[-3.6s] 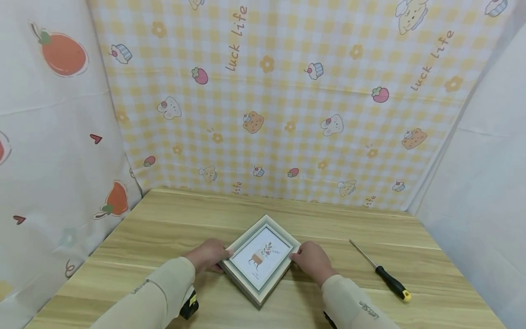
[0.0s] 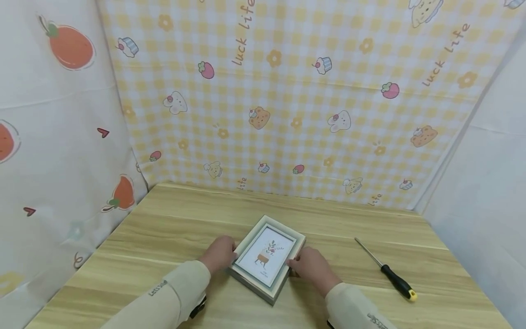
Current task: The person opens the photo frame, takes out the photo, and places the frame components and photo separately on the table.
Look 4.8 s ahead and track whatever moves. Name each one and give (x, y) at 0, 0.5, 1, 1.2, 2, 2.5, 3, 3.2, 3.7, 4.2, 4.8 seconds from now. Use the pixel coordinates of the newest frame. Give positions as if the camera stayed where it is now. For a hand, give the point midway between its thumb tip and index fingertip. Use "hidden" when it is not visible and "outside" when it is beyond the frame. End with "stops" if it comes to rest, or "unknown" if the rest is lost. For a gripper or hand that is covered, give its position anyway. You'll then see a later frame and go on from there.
cream rectangular photo frame: (266, 259) (268, 257) (269, 256) (269, 256) (271, 256) (272, 256) (272, 256) (273, 255) (276, 255) stops
white photo with potted plant drawing: (266, 255) (268, 254) (270, 253) (270, 253) (271, 253) (272, 253) (273, 253) (273, 253) (276, 253) stops
left hand: (230, 259) (232, 263) (235, 264) (234, 262) (239, 265) (239, 266) (238, 269) (239, 269) (243, 272) (245, 273) (247, 274)
right hand: (290, 269) (292, 265) (294, 263) (293, 264) (293, 271) (296, 271) (294, 276) (295, 274) (300, 274) stops

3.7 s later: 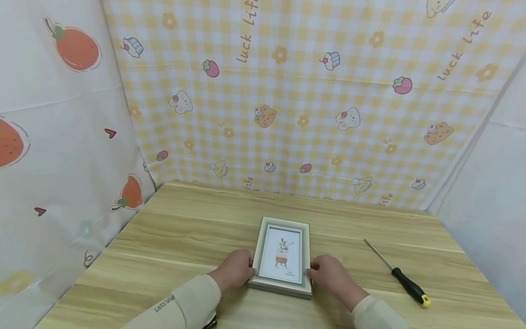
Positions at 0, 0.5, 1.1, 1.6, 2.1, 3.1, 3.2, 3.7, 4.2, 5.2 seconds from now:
cream rectangular photo frame: (282, 257) (283, 257) (284, 256) (284, 255) (284, 256) (284, 256) (283, 255) (284, 255) (285, 259) (287, 266)
white photo with potted plant drawing: (282, 255) (283, 254) (284, 254) (284, 254) (284, 254) (284, 254) (283, 254) (284, 253) (285, 258) (287, 265)
left hand: (248, 273) (250, 275) (252, 275) (253, 275) (253, 275) (254, 264) (254, 262) (256, 258) (256, 261) (258, 270)

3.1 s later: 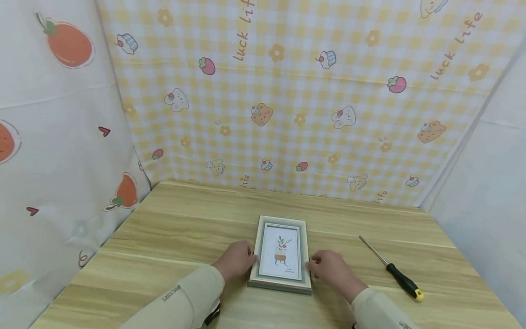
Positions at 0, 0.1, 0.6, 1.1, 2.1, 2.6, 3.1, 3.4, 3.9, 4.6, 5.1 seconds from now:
cream rectangular photo frame: (281, 253) (280, 253) (281, 253) (282, 257) (284, 264) stops
white photo with potted plant drawing: (281, 251) (280, 251) (281, 251) (282, 255) (284, 262) stops
left hand: (251, 262) (251, 260) (253, 256) (254, 259) (255, 268) (255, 276) stops
right hand: (306, 267) (305, 267) (304, 266) (306, 269) (309, 275) (308, 280) (310, 283) (311, 284) (312, 283) (315, 283) (309, 285)

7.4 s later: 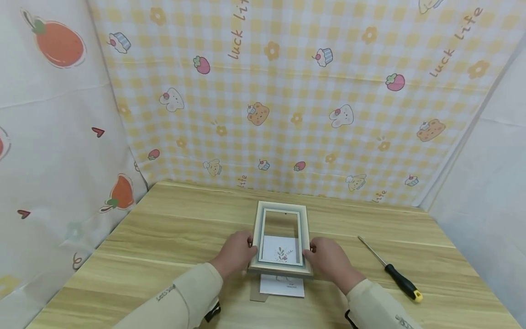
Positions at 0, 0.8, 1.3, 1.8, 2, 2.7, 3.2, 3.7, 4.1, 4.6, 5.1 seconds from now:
cream rectangular photo frame: (281, 238) (281, 226) (280, 220) (280, 215) (281, 213) (280, 208) stops
left hand: (250, 251) (251, 239) (251, 230) (252, 224) (253, 223) (253, 217) stops
right hand: (306, 257) (304, 243) (303, 236) (303, 230) (303, 227) (301, 222) stops

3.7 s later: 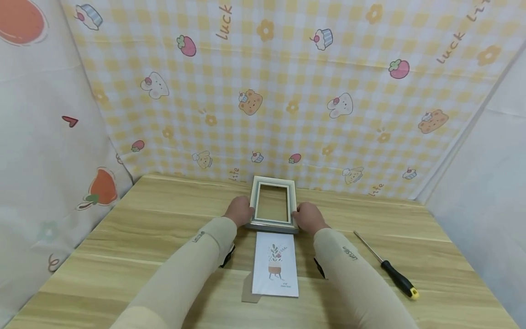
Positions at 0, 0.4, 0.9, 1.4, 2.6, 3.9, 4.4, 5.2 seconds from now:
left hand: (246, 212) (246, 212) (246, 213) (246, 214) (244, 223) (245, 262) (251, 268) (255, 269)
right hand: (295, 217) (294, 217) (293, 218) (293, 219) (304, 222) (299, 262) (299, 267) (293, 269)

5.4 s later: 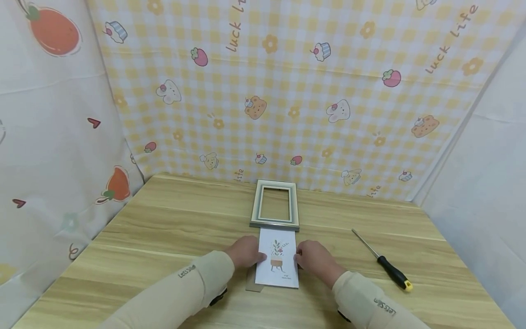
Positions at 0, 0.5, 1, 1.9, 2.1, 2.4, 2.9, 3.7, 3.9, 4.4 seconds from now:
clear plastic sheet: (277, 257) (277, 257) (277, 257) (277, 256) (276, 256) (274, 255) (268, 253) (255, 249) (252, 249) (245, 254)
left hand: (259, 259) (260, 257) (260, 258) (259, 254) (258, 254) (253, 255) (247, 252) (235, 250) (232, 249) (224, 250)
right hand: (294, 260) (293, 260) (292, 259) (293, 254) (291, 252) (288, 252) (284, 250) (270, 249) (267, 249) (261, 250)

